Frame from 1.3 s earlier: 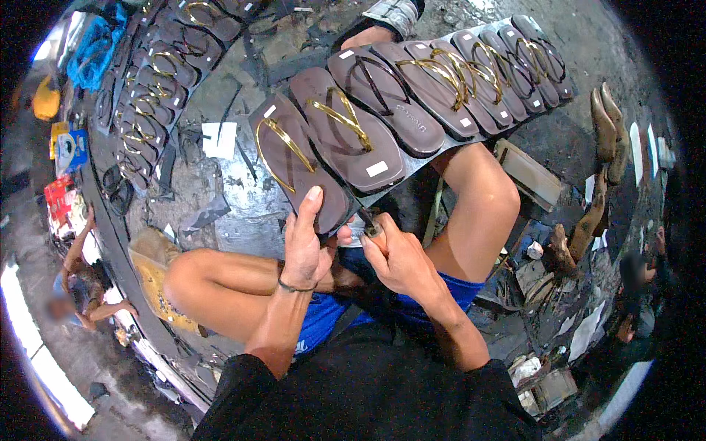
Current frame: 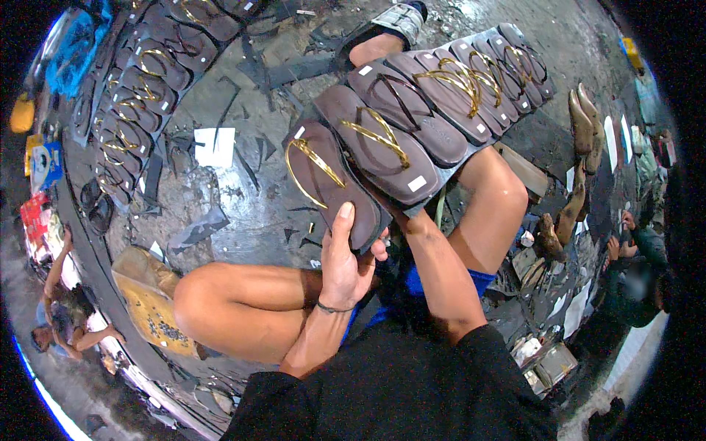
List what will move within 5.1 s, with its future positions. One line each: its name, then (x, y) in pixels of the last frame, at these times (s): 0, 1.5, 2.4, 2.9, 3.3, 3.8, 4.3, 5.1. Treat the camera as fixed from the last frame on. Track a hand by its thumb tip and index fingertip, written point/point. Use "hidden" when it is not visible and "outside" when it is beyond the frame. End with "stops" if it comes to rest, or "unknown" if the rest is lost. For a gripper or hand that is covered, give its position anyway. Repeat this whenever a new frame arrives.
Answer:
long knife with orange handle: hidden (409, 271) (260, 336) (332, 370) (324, 393) (273, 354) (338, 289) (305, 339)
brown flip-flop with gold straps: (334, 185) (284, 324) (302, 377) (299, 410) (333, 415) (303, 400) (285, 336) (297, 338)
left hand: (341, 205)/(369, 211) (223, 309)/(218, 286) (264, 361)/(234, 315) (289, 408)/(282, 375) (349, 419)/(342, 387) outside (267, 338)/(282, 307) (289, 341)/(302, 318)
right hand: (366, 145)/(354, 155) (422, 312)/(418, 285) (342, 355)/(335, 335) (411, 376)/(404, 359) (413, 397)/(405, 377) (382, 388)/(374, 334) (409, 350)/(419, 321) (379, 356)/(370, 340)

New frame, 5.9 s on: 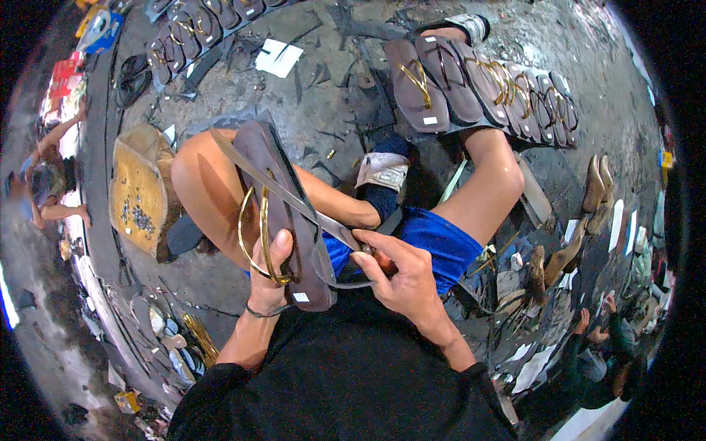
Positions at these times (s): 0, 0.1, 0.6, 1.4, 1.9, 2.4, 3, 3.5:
long knife with orange handle: (303, 209) (296, 199) (302, 220) (311, 251) (298, 252) (268, 262) (290, 151) (348, 252)
brown flip-flop with gold straps: (281, 218) (282, 218) (297, 245) (256, 275) (273, 292) (290, 312) (247, 174) (273, 190)
left hand: (283, 231)/(301, 219) (285, 233)/(301, 217) (312, 279)/(295, 235) (220, 212)/(241, 197) (266, 268)/(271, 224) (318, 302)/(318, 265) (241, 170)/(278, 150) (277, 215)/(302, 200)
right hand: (358, 255)/(360, 232) (351, 239)/(355, 215) (332, 112)/(337, 119) (369, 293)/(376, 269) (386, 290)/(396, 256) (358, 274)/(345, 242) (359, 236)/(359, 185) (379, 289)/(385, 265)

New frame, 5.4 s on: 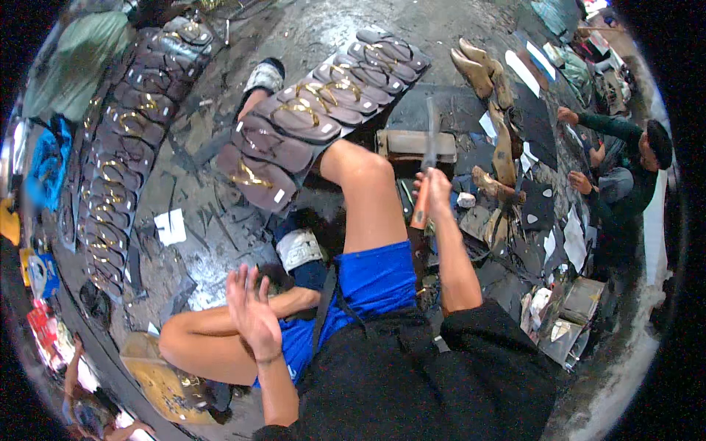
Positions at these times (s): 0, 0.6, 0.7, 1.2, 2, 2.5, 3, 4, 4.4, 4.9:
long knife with orange handle: (429, 160) (446, 138) (432, 136) (435, 142) (422, 149) (425, 146) (416, 166) (418, 152) (405, 177) (278, 239)
brown flip-flop with gold straps: (255, 178) (246, 158) (242, 156) (227, 189) (231, 193) (231, 197) (233, 200) (224, 189) (202, 195) (203, 221)
rubber sheet with row of flip-flops: (329, 107) (319, 103) (319, 105) (316, 112) (320, 107) (308, 112) (311, 110) (307, 109) (294, 121) (285, 137)
left hand: (226, 302)/(231, 276) (259, 168)/(264, 167) (258, 167)/(263, 166) (237, 203)/(241, 198) (236, 206)/(242, 203) (246, 207)/(248, 202) (241, 212)/(245, 208) (252, 191)/(256, 191) (230, 203)/(232, 203) (217, 231)/(224, 227)
right hand: (434, 163)/(428, 166) (443, 164)/(451, 150) (432, 166)/(439, 151) (429, 179)/(439, 159) (410, 184)/(419, 163) (421, 184)/(431, 161) (411, 188)/(408, 179) (418, 184)/(427, 167) (406, 211)/(403, 194) (313, 279)/(315, 262)

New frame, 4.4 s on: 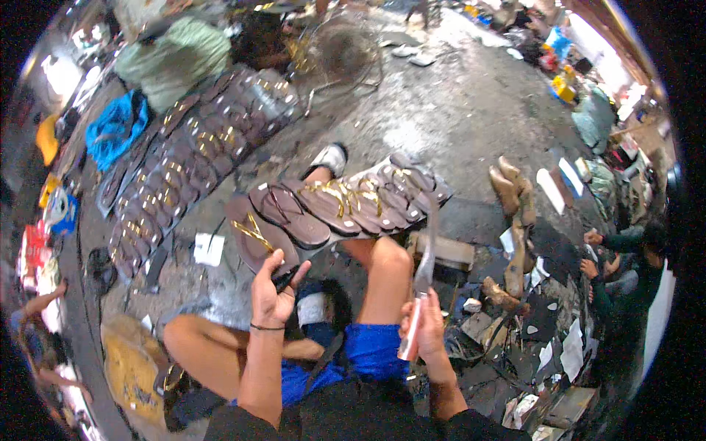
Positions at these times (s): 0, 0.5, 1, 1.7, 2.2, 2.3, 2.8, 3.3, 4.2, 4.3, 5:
long knife with orange handle: (424, 276) (305, 296) (307, 293) (273, 273) (250, 258) (253, 254) (271, 386) (205, 328) (253, 392) (241, 392) (235, 319)
brown flip-flop with gold straps: (260, 237) (249, 257) (257, 269) (259, 279) (207, 313) (180, 349) (241, 403) (254, 395) (263, 418) (266, 418) (229, 384)
rubber sheet with row of flip-flops: (347, 207) (336, 218) (335, 221) (343, 219) stops
left hand: (280, 253)/(281, 253) (258, 270)/(264, 270) (267, 286)/(273, 282) (266, 294)/(275, 289) (201, 366)/(175, 347) (158, 371)/(129, 353) (181, 365)/(193, 356) (225, 369)/(215, 349) (273, 411)/(255, 396) (279, 413)/(264, 397) (228, 397)/(244, 375)
right hand: (418, 302)/(419, 289) (324, 338)/(329, 325) (309, 306)/(319, 300) (272, 285)/(270, 268) (258, 268)/(257, 265) (270, 285)/(268, 275) (320, 399)/(310, 384) (256, 341)/(249, 329) (311, 400)/(305, 382) (298, 400)/(288, 380) (289, 371)/(273, 359)

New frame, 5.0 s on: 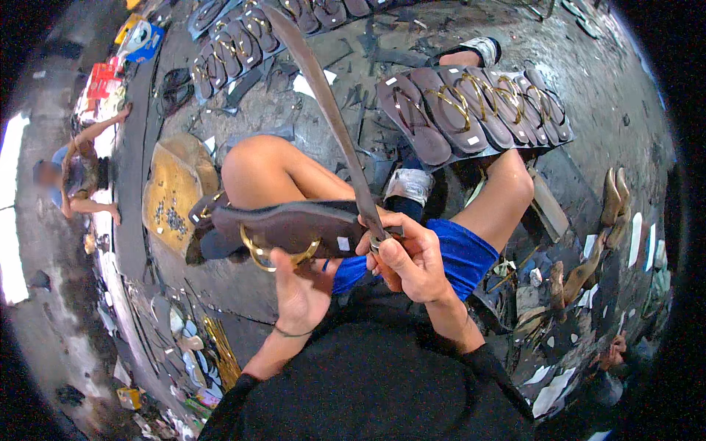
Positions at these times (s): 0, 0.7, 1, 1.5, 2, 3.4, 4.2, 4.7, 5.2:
long knife with orange handle: (344, 149) (391, 235) (366, 230) (335, 215) (327, 124) (340, 215) (326, 216) (345, 129) (385, 219)
brown flip-flop with gold straps: (292, 229) (307, 186) (304, 210) (307, 213) (314, 220) (293, 252) (318, 278) (289, 183) (317, 178)
left hand: (282, 246)/(312, 224) (321, 200)/(325, 185) (316, 229)/(323, 210) (298, 221)/(320, 218) (308, 229)/(328, 227) (251, 164)/(273, 160) (322, 238)/(322, 215) (321, 270)/(317, 214) (316, 167)/(341, 154)
right hand: (384, 242)/(365, 218) (423, 287)/(432, 269) (385, 260)/(390, 238) (378, 258)/(381, 239) (349, 167)/(359, 149) (395, 260)/(403, 237) (392, 247)/(396, 221) (386, 195)/(369, 152) (413, 269)/(428, 246)

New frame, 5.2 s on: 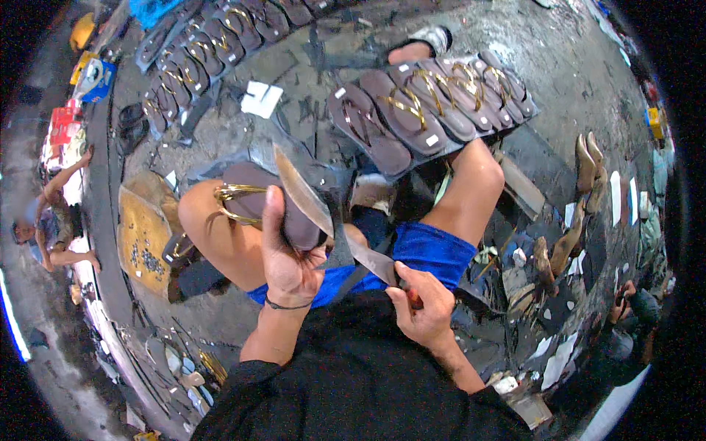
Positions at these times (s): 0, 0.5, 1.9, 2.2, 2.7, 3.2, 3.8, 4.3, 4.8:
long knife with orange handle: (347, 238) (326, 268) (409, 174) (438, 181) (374, 178) (377, 176) hidden hidden (346, 54)
brown flip-flop with gold straps: (274, 204) (268, 231) (180, 243) stops
brown flip-flop with dark straps: (370, 129) (370, 129) (370, 129) (360, 104) (322, 100) (334, 124) (338, 132) (334, 145) (294, 168)
rubber sheet with row of flip-flops: (439, 107) (439, 107) (439, 107) (438, 94) (428, 91) (428, 97) (429, 96) (436, 93) (436, 93)
left hand: (265, 201)/(289, 181) (279, 250)/(303, 245) (313, 183)/(328, 167) (382, 116)/(386, 118) (331, 101)/(343, 118) (345, 131)/(358, 142) (345, 138)/(360, 145) (335, 151)/(353, 160) (306, 191)/(317, 190)
right hand: (385, 282)/(397, 257) (369, 306)/(374, 284) (400, 208)/(403, 192) (420, 232)/(424, 210) (379, 220)/(387, 206) (374, 190)/(385, 191) (357, 188)/(359, 179) (347, 136)/(353, 138) (342, 92)/(323, 102)

